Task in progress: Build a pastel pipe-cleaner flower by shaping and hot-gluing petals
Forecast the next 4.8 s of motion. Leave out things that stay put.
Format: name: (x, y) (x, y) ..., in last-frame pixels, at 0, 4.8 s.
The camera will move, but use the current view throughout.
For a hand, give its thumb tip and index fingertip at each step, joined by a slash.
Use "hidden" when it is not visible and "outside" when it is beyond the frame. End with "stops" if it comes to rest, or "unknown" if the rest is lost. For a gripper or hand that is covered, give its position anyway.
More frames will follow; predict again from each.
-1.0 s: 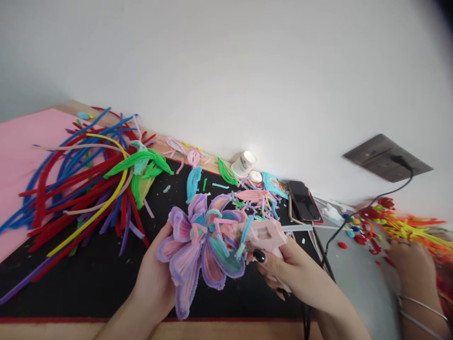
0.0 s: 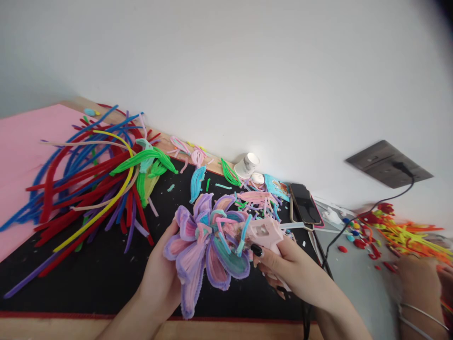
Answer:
pink hot glue gun: (262, 236) (269, 215)

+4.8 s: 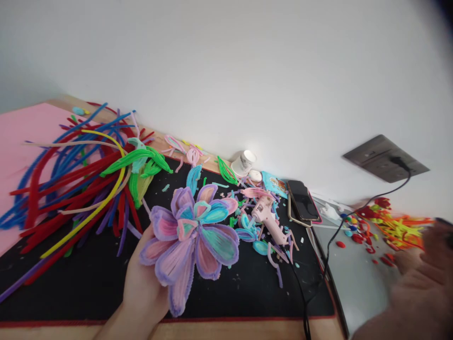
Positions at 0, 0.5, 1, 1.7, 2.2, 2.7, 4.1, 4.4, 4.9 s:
purple and pink pipe-cleaner flower: hidden (190, 244) (193, 245) (192, 247) hidden hidden (241, 218) (243, 224) (236, 225)
pink petal with teal edge: hidden (216, 242) (210, 242) (210, 245) (210, 246) hidden (249, 232) (251, 236) (244, 236)

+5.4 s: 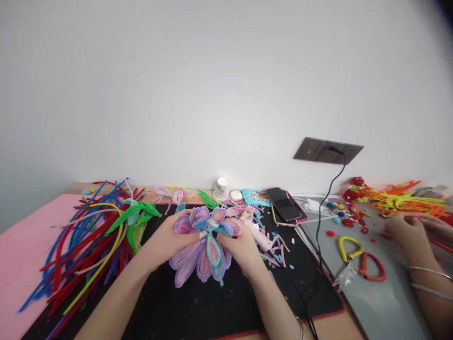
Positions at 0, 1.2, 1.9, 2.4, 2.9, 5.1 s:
purple and pink pipe-cleaner flower: (206, 242) (206, 243) (206, 243) (207, 242) (209, 237) (178, 217)
pink hot glue gun: (261, 238) (261, 238) (261, 238) (261, 238) (261, 238) (249, 226)
pink petal with teal edge: (214, 249) (214, 250) (216, 252) (216, 251) (220, 246) (190, 223)
right hand: (218, 235)/(218, 231) (218, 236)/(220, 235) (218, 241)/(219, 232) (217, 238)/(216, 229) (221, 232)/(219, 227) (256, 237)/(256, 225)

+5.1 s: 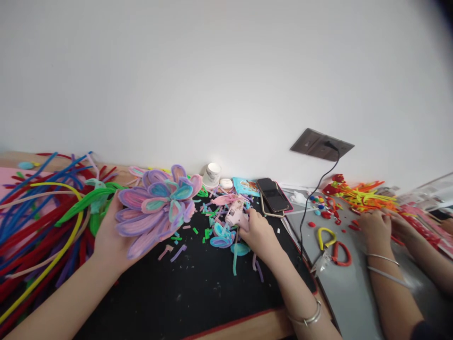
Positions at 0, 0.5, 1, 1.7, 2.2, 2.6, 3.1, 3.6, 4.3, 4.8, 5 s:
purple and pink pipe-cleaner flower: (160, 206) (169, 214) (182, 224) (187, 227) (187, 227) (187, 227) (187, 226) (187, 227) (172, 217) stops
pink hot glue gun: (237, 214) (271, 201) (269, 214) (222, 215) (216, 210) (215, 209) (214, 209) (213, 210) (269, 199) (294, 236) (286, 243)
pink petal with teal edge: (176, 212) (187, 219) (198, 228) hidden hidden hidden hidden hidden (188, 217) stops
left hand: (127, 189)/(157, 186) (145, 199)/(164, 197) (161, 204)/(175, 207) (166, 209)/(186, 208) (166, 209)/(184, 215) (167, 208)/(184, 216) (167, 208)/(186, 211) (168, 209)/(174, 225) (149, 205)/(163, 203) stops
right hand: (246, 228)/(246, 215) (262, 215)/(259, 208) (269, 221)/(266, 238) (224, 220)/(237, 249) (219, 219)/(235, 241) (219, 218)/(235, 239) (221, 217)/(234, 234) (221, 217)/(235, 236) (271, 210)/(279, 224) (300, 250)/(293, 241) (297, 256)/(291, 247)

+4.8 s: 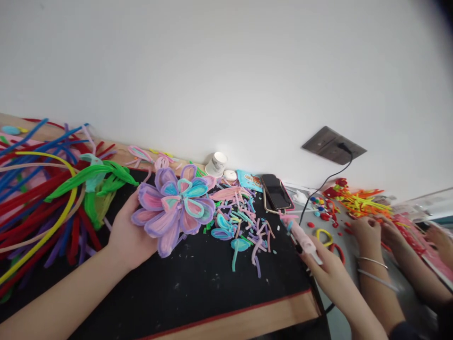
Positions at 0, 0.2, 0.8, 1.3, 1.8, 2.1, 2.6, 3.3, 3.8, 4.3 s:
purple and pink pipe-cleaner flower: (173, 206) (174, 207) (172, 207) (173, 205) (172, 205) (175, 207) (180, 211) stops
pink hot glue gun: (302, 237) (290, 242) (283, 240) (283, 244) stops
small teal and blue petal: hidden hidden (223, 222) (223, 222) (231, 205) (242, 200) (213, 203) (187, 212) (180, 213) (177, 211)
left hand: (149, 191)/(164, 191) (149, 192)/(164, 190) (148, 191)/(165, 191) (146, 193)/(167, 188) (148, 190)/(164, 188) (147, 189)/(163, 189) (152, 191)/(169, 194) (158, 194)/(169, 201) (162, 194)/(180, 189) (159, 192)/(173, 198)
right hand: (302, 250)/(295, 240) (297, 255)/(291, 245) (292, 253)/(288, 239) (235, 229)/(228, 216) (235, 202)/(238, 200) (248, 200)/(248, 197) (225, 210)/(219, 208) (191, 217)/(189, 227) (187, 218)/(192, 230) (188, 224)/(182, 226)

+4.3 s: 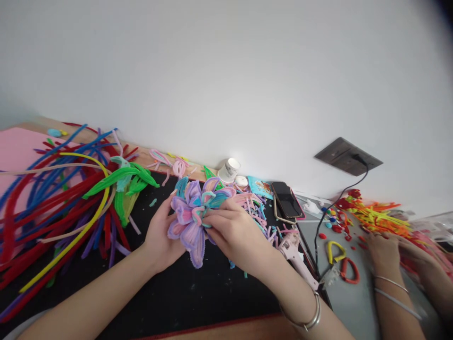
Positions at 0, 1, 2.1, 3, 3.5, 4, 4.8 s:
purple and pink pipe-cleaner flower: (200, 216) (212, 232) (215, 241) (205, 235) (211, 234) (213, 239) (218, 248)
pink hot glue gun: (294, 255) (294, 255) (294, 255) (294, 255) (305, 243) (297, 245) (265, 234)
small teal and blue petal: (199, 215) (219, 232) (224, 246) (215, 236) (218, 232) (219, 237) (222, 245)
right hand: (208, 227)/(202, 230) (223, 232)/(225, 214) (226, 238)/(230, 236) (276, 239)/(272, 225) (304, 258)/(301, 252) (285, 248)/(285, 266) (251, 245)/(264, 258)

